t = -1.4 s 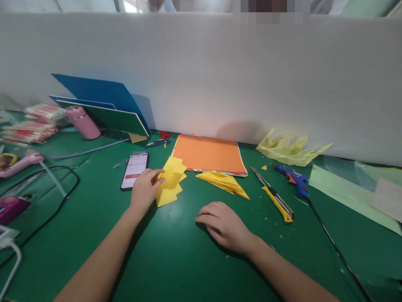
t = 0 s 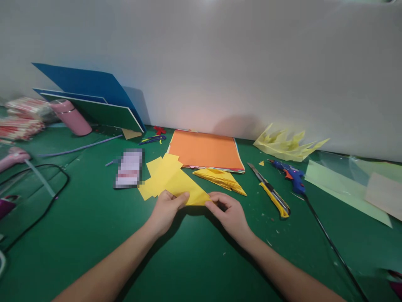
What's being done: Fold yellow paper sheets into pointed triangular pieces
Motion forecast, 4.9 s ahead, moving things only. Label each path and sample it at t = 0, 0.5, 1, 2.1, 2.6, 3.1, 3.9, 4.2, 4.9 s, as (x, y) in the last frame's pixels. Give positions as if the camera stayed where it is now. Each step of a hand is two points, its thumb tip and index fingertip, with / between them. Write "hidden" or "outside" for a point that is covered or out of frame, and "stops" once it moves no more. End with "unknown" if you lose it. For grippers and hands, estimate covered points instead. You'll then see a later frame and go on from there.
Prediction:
stack of yellow paper sheets: (160, 174) (160, 174) (160, 174) (167, 179) (175, 180) (178, 181) (162, 170) (178, 173) (184, 178)
yellow rectangular paper sheet: (187, 190) (191, 199) (169, 193) hidden hidden hidden hidden hidden hidden
left hand: (194, 194)/(188, 199) (193, 193)/(188, 190) (169, 180)/(166, 175) (176, 186)/(165, 165) (181, 189)/(165, 160) (180, 179)/(176, 175) (173, 175)/(170, 171) (166, 176)/(153, 163) (171, 181)/(164, 172)
right hand: (206, 203)/(207, 208) (210, 211)/(198, 208) (203, 210)/(191, 199) (180, 174)/(186, 162) (179, 183)/(178, 178) (185, 175)/(192, 164) (182, 183)/(176, 173) (206, 174)/(193, 173) (207, 180)/(194, 175)

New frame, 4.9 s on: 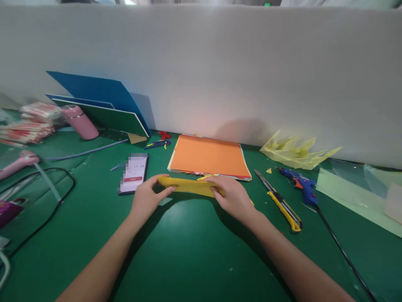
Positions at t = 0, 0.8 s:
stack of yellow paper sheets: (190, 186) (197, 191)
left hand: (176, 188)/(170, 178) (181, 192)/(180, 178)
right hand: (214, 187)/(200, 182) (213, 194)/(215, 175)

